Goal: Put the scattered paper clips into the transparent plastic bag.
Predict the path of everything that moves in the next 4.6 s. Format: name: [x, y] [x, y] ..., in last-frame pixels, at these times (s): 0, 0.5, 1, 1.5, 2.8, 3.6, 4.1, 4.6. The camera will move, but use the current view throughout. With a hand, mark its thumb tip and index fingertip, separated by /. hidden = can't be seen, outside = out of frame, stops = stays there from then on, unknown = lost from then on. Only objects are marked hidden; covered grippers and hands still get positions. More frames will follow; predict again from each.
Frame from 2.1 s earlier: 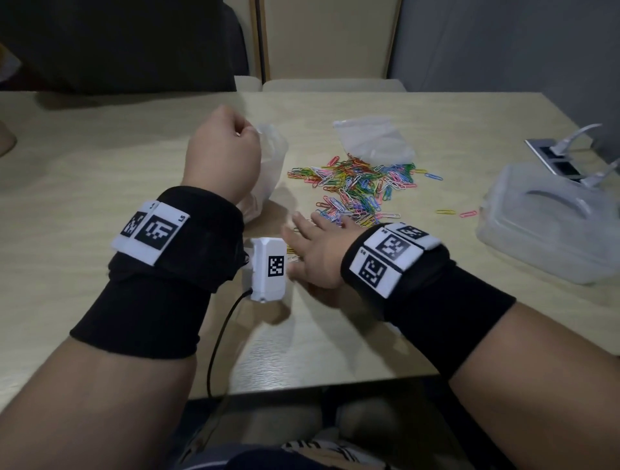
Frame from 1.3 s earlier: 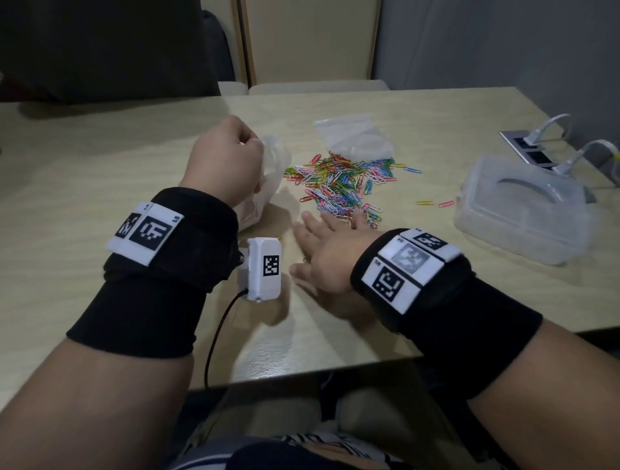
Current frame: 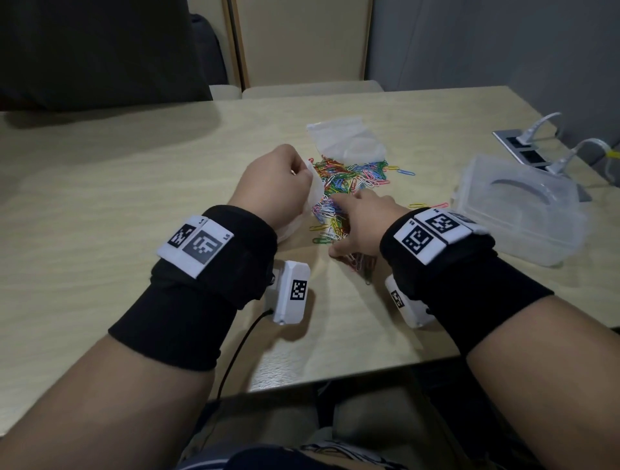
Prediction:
transparent plastic bag with paper clips: [308, 201] [313, 210] [314, 212] [308, 222] [307, 212] [307, 213] [303, 219] [304, 208]
bunch of colorful paper clips: [339, 196] [338, 196] [334, 183] [325, 194] [335, 196] [335, 196] [322, 198] [330, 189]
left hand: [305, 166]/[305, 175] [316, 183]/[316, 189] [310, 190]/[318, 186] [310, 186]/[318, 186] [303, 180]/[305, 185] [301, 182]/[303, 188] [300, 180]/[304, 183] [296, 174]/[299, 180]
right hand: [328, 251]/[335, 200] [356, 215]/[350, 211] [329, 172]/[333, 168] [333, 189]/[319, 181] [314, 254]/[337, 203] [344, 201]/[343, 200] [319, 184]/[320, 178] [347, 166]/[346, 173]

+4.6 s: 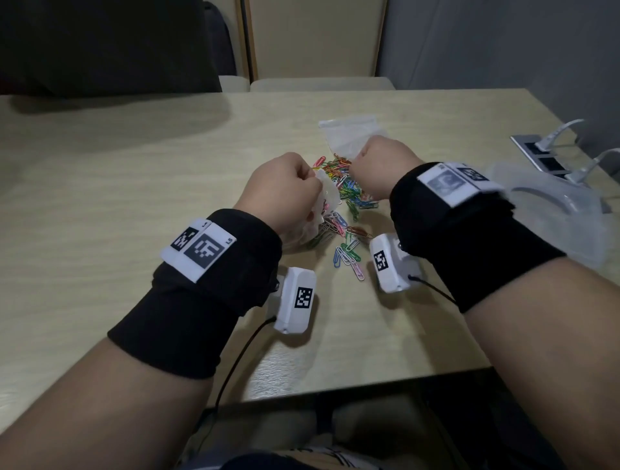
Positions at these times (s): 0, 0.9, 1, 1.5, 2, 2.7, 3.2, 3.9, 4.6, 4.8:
transparent plastic bag with paper clips: [318, 210] [314, 214] [314, 214] [312, 217] [309, 222] [296, 200] [300, 198] [293, 197] [288, 196] [284, 197]
empty small zip bag: [351, 134] [351, 134] [351, 134] [351, 134] [351, 134] [351, 134] [351, 134] [349, 126] [345, 151] [350, 143]
bunch of colorful paper clips: [344, 190] [346, 210] [349, 210] [349, 181] [328, 184] [343, 210] stops
left hand: [311, 174]/[313, 181] [309, 167]/[307, 185] [310, 168]/[306, 186] [313, 170]/[311, 184] [315, 165]/[312, 178] [271, 117]/[272, 141] [284, 115]/[283, 138] [277, 115]/[279, 140] [271, 113]/[274, 138] [266, 115]/[267, 139]
right hand: [363, 167]/[362, 175] [359, 210]/[353, 206] [360, 207]/[357, 206] [337, 171]/[343, 166] [334, 179]/[326, 174] [384, 177]/[378, 192] [387, 192]/[394, 197] [369, 158]/[364, 145] [359, 184]/[356, 188] [378, 153]/[378, 156]

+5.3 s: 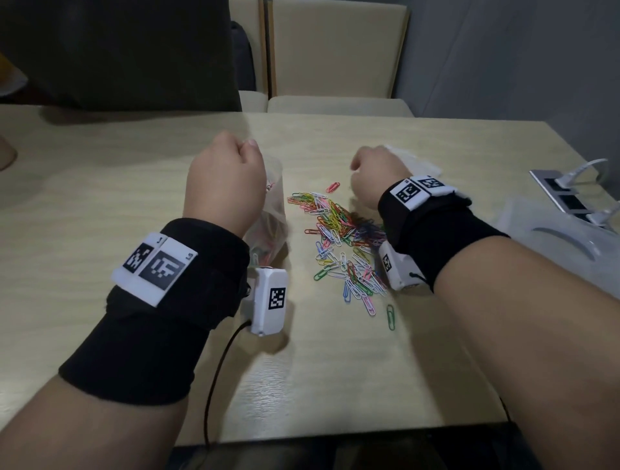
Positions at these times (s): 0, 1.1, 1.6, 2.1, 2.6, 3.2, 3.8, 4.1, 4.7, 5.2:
transparent plastic bag with paper clips: [270, 215] [277, 226] [315, 233] [327, 245] [333, 246] stops
bunch of colorful paper clips: [346, 242] [354, 272] [353, 263] [372, 247] [374, 223] [360, 231] [370, 268] [370, 270] [364, 256] [381, 249]
left hand: [246, 134]/[246, 158] [267, 148]/[264, 175] [320, 181]/[312, 198] [331, 197]/[332, 215] [334, 208]/[336, 219] [347, 202]/[343, 215] [344, 201]/[342, 214] [340, 196]/[338, 211] [336, 197]/[335, 211] [342, 191]/[336, 210]
right hand: [364, 174]/[359, 167] [316, 256]/[301, 228] [360, 245]/[354, 232] [382, 225]/[384, 214] [369, 205]/[371, 205] [363, 238]/[353, 222] [352, 220]/[342, 215] [374, 246]/[395, 242] [385, 268]/[386, 265] [378, 228]/[379, 217]

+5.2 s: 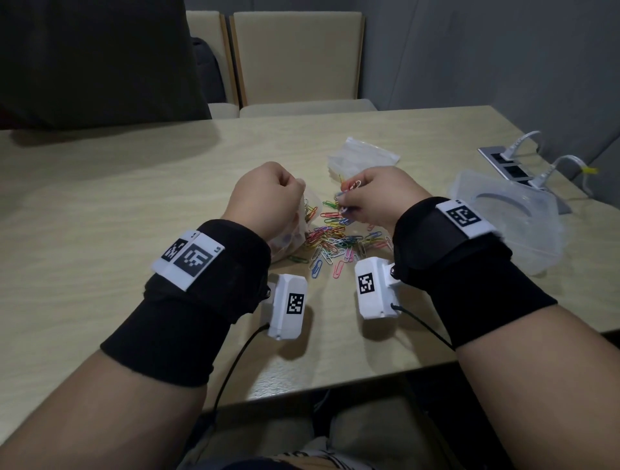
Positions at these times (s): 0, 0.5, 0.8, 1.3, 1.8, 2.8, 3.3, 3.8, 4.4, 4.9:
bunch of colorful paper clips: [343, 223] [315, 206] [338, 237] [338, 237] [338, 237] [337, 232] [333, 233] [324, 236] [333, 218] [305, 200]
left hand: [300, 173]/[296, 191] [298, 176]/[297, 191] [291, 167]/[292, 184] [300, 166]/[299, 187] [305, 168]/[301, 189] [300, 170]/[295, 192] [290, 167]/[288, 186] [286, 165]/[284, 186] stops
right hand: [338, 205]/[338, 196] [318, 197]/[306, 191] [314, 192]/[308, 176] [349, 198]/[362, 195] [355, 222]/[394, 229] [356, 249]/[370, 250] [349, 224]/[356, 223] [332, 236]/[338, 216] [339, 200]/[339, 200] [305, 191]/[304, 191]

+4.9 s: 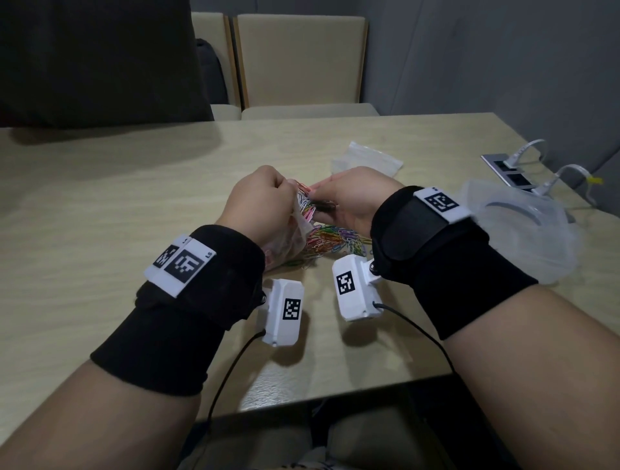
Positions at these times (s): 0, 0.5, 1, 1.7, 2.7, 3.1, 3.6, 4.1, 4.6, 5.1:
transparent plastic bag with paper clips: [291, 233] [289, 234] [286, 235] [284, 230] [284, 231] [284, 231] [273, 230] [274, 217] [276, 223] [280, 226]
bunch of colorful paper clips: [310, 205] [310, 210] [324, 234] [323, 238] [325, 232] [303, 209] [318, 241] [318, 241] [318, 241] [322, 245]
left hand: [288, 173]/[288, 190] [290, 174]/[290, 190] [288, 173]/[288, 191] [284, 169]/[283, 189] [282, 170]/[283, 191] [284, 168]/[285, 186] [271, 159]/[272, 177] [250, 142]/[256, 160] [260, 151]/[265, 171] [268, 159]/[270, 182]
right hand: [309, 196]/[308, 196] [314, 200]/[298, 197] [307, 197]/[294, 200] [346, 251]/[359, 253] [336, 212]/[334, 214] [301, 191]/[297, 191] [293, 173]/[281, 166] [296, 161]/[304, 172] [302, 166]/[310, 182] [347, 288]/[366, 281]

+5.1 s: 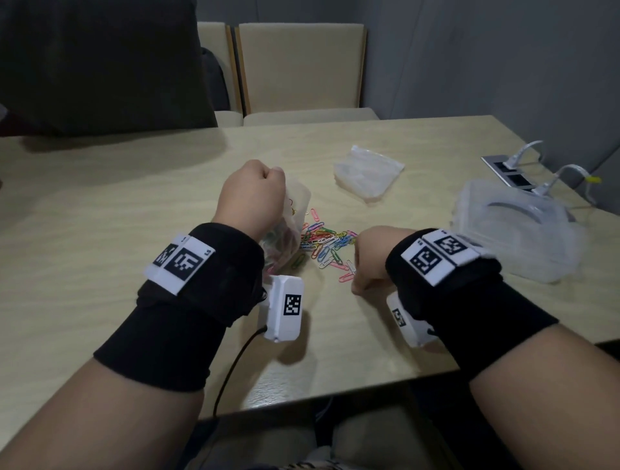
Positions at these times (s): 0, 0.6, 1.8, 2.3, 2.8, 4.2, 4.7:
transparent plastic bag with paper clips: [287, 228] [291, 230] [279, 229] [280, 230] [277, 232] [269, 230] [275, 227]
bunch of colorful paper clips: [327, 245] [330, 246] [312, 246] [317, 245] [317, 245] [309, 240] [295, 174]
left hand: [275, 162]/[277, 185] [282, 169]/[282, 192] [272, 162]/[271, 186] [275, 163]/[275, 186] [269, 164]/[272, 183] [252, 162]/[258, 183] [260, 164]/[264, 183]
right hand: [353, 288]/[371, 281] [356, 275]/[367, 271] [316, 238]/[325, 238] [294, 168]/[302, 168] [294, 191]/[283, 198] [320, 237]/[324, 242] [290, 177]/[294, 176]

